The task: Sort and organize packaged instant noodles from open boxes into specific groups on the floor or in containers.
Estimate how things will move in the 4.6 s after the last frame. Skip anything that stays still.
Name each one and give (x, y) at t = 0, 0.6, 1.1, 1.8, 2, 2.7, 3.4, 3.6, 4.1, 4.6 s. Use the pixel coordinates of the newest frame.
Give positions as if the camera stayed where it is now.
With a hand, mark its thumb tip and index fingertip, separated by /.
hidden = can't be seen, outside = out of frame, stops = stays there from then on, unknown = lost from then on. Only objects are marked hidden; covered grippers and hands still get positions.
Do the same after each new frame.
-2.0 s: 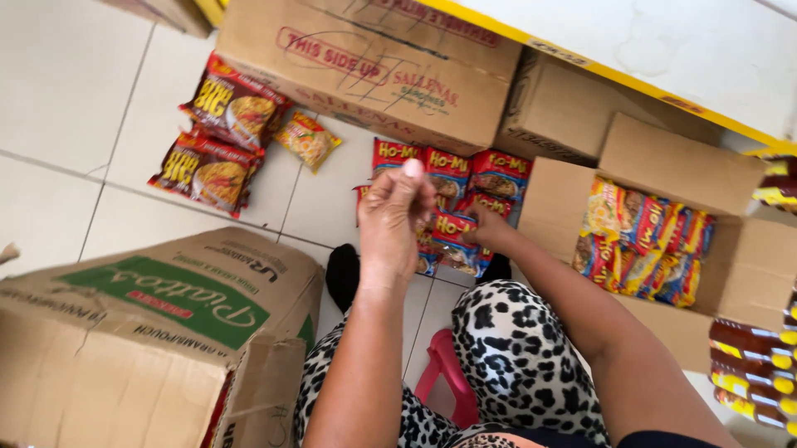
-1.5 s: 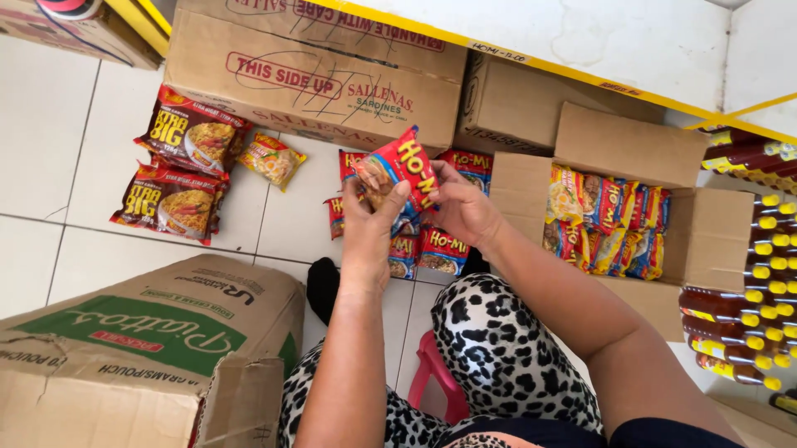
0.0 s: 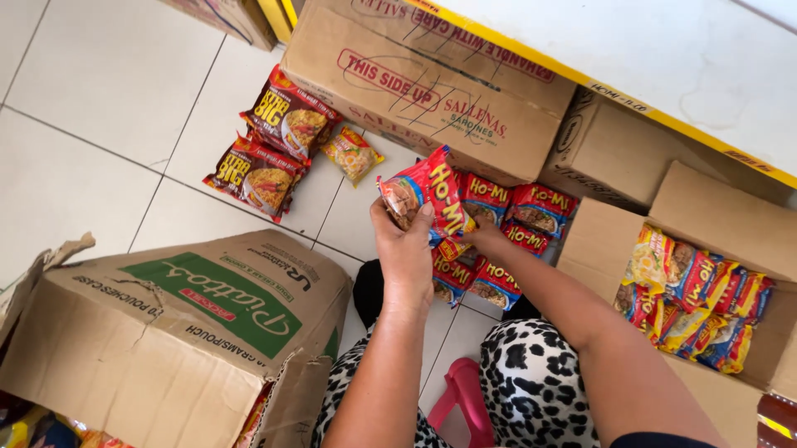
red Ho-Mi noodle packet: (423, 197) (493, 211) (639, 280) (657, 292) (652, 291) (665, 287) (747, 308) (725, 295) (749, 294) (752, 288)
yellow Payless noodle packet: (451, 249) (566, 229) (681, 302) (715, 304) (715, 290) (710, 283) (722, 283) (709, 276) stops
left hand: (427, 206)/(402, 192) (481, 225)/(468, 196) (622, 285)/(615, 254) (650, 294)/(634, 273) (647, 296)/(627, 275) (666, 293)/(642, 268) (699, 309)/(670, 276) (691, 303)/(665, 274) (666, 288)/(646, 265) (654, 277)/(628, 255)
right hand: (454, 239)/(463, 224) (569, 254)/(565, 223) (696, 316)/(677, 289) (701, 317)/(700, 307) (700, 299)/(705, 293) (686, 291)/(711, 292) (732, 317)/(748, 325) (717, 303)/(732, 308) (726, 307)/(747, 315) (695, 284)/(717, 268)

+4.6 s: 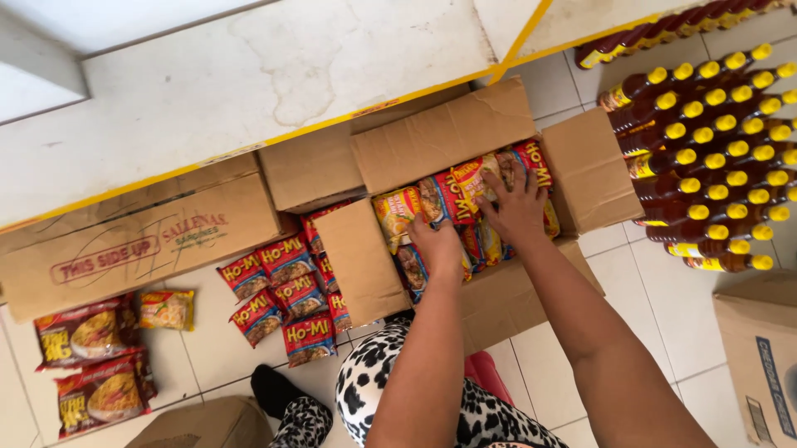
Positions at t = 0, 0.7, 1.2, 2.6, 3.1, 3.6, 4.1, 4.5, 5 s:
red Ho-Mi noodle packet: (526, 167) (550, 166) stops
red Ho-Mi noodle packet: hidden (330, 269) (330, 269) (325, 287) (211, 321) (111, 376) (106, 405) (108, 402) (112, 385)
small yellow noodle packet: (166, 310) (166, 310) (166, 310) (166, 310) (166, 310) (166, 310) (139, 293) (185, 319) (205, 340)
left hand: (442, 219)/(414, 213) (375, 278)/(374, 275) (262, 329)/(254, 324) (202, 373)/(189, 362) (143, 389)/(97, 384) (60, 424)/(60, 400) outside/(52, 428) outside/(53, 426) (52, 430)/(49, 411)
right hand: (477, 200)/(486, 171) (417, 295)/(410, 291) (299, 321)/(299, 313) (319, 304)/(307, 285) (227, 310)/(229, 303) (108, 325)/(123, 337) (168, 313)/(135, 299) (190, 325)/(176, 298) (212, 342)/(207, 327)

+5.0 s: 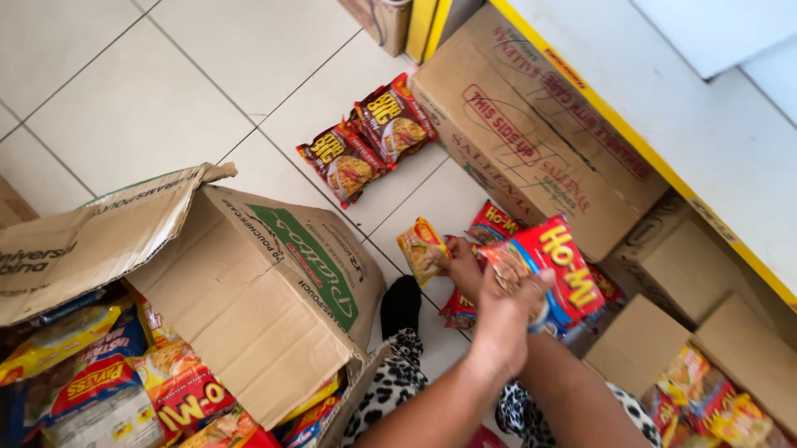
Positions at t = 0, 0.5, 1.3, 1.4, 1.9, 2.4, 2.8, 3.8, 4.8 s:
red Ho-Mi noodle packet: (544, 274) (558, 328) outside outside outside outside outside outside (680, 445)
small yellow noodle packet: (423, 250) (535, 371) outside outside (650, 436) (669, 430) (669, 438) (659, 419) (659, 419)
left hand: (549, 273)/(531, 249) (564, 341)/(552, 304) outside outside outside outside outside outside outside
right hand: (434, 260)/(443, 249) (561, 396)/(571, 340) outside outside outside/(700, 447) outside outside outside (656, 433)/(685, 426)

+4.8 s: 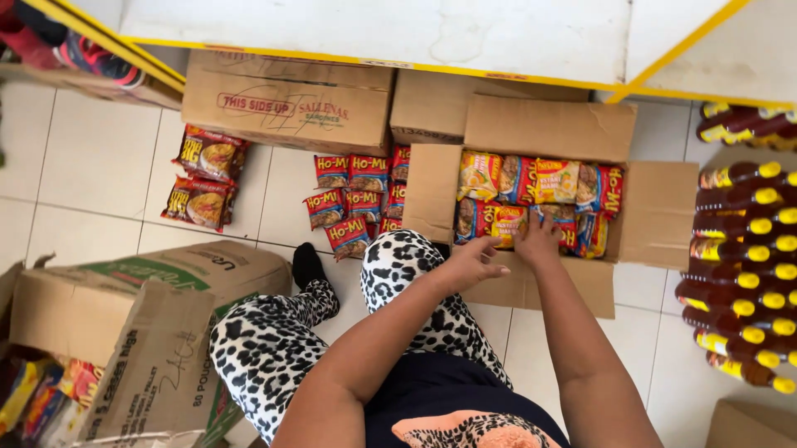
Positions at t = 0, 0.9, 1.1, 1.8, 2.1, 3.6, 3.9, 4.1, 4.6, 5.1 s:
red Ho-Mi noodle packet: (553, 227) (568, 210) stops
red Ho-Mi noodle packet: (390, 228) (390, 228) (390, 228) (390, 228) (390, 228) (377, 234) (372, 234) (375, 231) (361, 191) (329, 149)
red Ho-Mi noodle packet: (401, 163) (401, 163) (401, 163) (401, 163) (401, 152) (285, 148) stops
red Ho-Mi noodle packet: (397, 199) (397, 199) (397, 199) (361, 173) (293, 170) stops
left hand: (507, 272)/(501, 242) (307, 185)/(308, 181) (323, 198)/(323, 193) (303, 184)/(308, 181) (310, 186)/(315, 184) (276, 169)/(281, 167) (283, 169)/(288, 168) (284, 166)/(289, 166) (264, 159)/(266, 158) (254, 155)/(232, 157)
right hand: (513, 230)/(535, 209) (388, 201)/(388, 188) (357, 189)/(357, 178) (361, 182)/(375, 176) (403, 160)/(436, 156) (344, 219)/(356, 225) (341, 210)/(359, 196) (345, 219)/(357, 199) (330, 187)/(333, 179) (291, 136)/(294, 130)

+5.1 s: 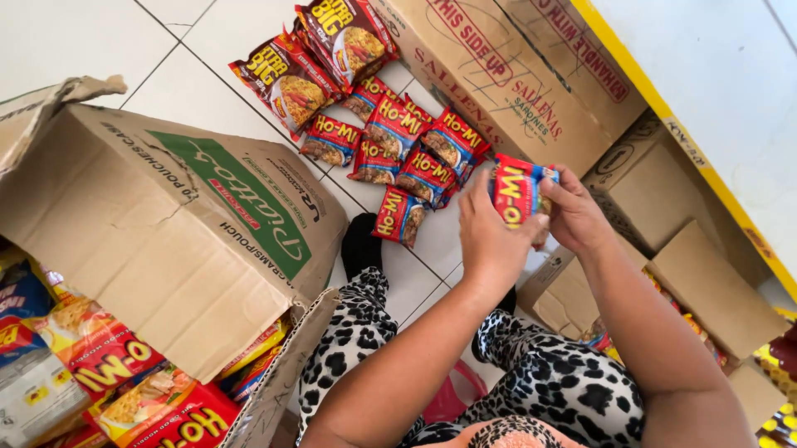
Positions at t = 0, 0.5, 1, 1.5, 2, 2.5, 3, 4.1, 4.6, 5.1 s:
red Ho-Mi noodle packet: (522, 193) (551, 201) (528, 197) (536, 185) (595, 197) (694, 372) (698, 440) (653, 404) (645, 384) (659, 390)
red Ho-Mi noodle packet: (455, 141) (455, 141) (443, 142) (442, 144) (545, 255) outside outside (707, 439) (697, 418) (696, 422)
left hand: (544, 216)/(488, 171) (555, 219)/(533, 200) (538, 213)/(512, 192) (539, 210)/(519, 183) (592, 240)/(568, 206) (702, 432)/(698, 385) outside/(695, 435) (651, 400)/(662, 383) (646, 395)/(658, 379) (645, 394)/(655, 385)
right hand: (545, 182)/(544, 171) (510, 171)/(509, 159) (450, 159)/(470, 137) (441, 166)/(463, 153) (553, 246)/(566, 213) (716, 433)/(712, 397) outside (683, 436)/(700, 439) (654, 390)/(678, 394) (652, 389)/(675, 395)

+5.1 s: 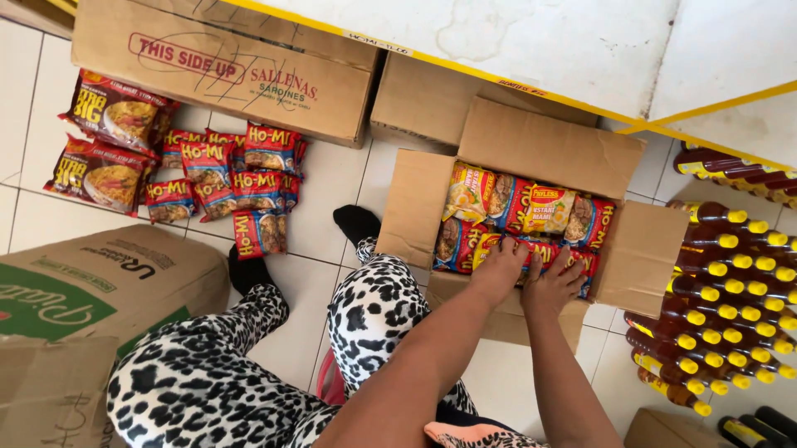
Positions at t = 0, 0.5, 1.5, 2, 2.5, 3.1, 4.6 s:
red Ho-Mi noodle packet: (529, 255) (527, 277) hidden hidden hidden hidden hidden
brown Xtra Big noodle packet: (117, 113) (117, 113) (117, 113) (117, 113) (101, 91) (153, 121) (115, 130)
left hand: (512, 267)/(520, 252) (514, 273)/(516, 242) (134, 159)/(150, 161) (86, 151)/(98, 150) (14, 184)/(27, 179) (33, 174)/(47, 169) (63, 137)/(81, 141)
right hand: (535, 255)/(568, 248) (546, 247)/(582, 234) (251, 175)/(252, 163) (211, 150)/(203, 130) (141, 130)/(143, 111) (174, 140)/(181, 134) (177, 144)/(174, 124)

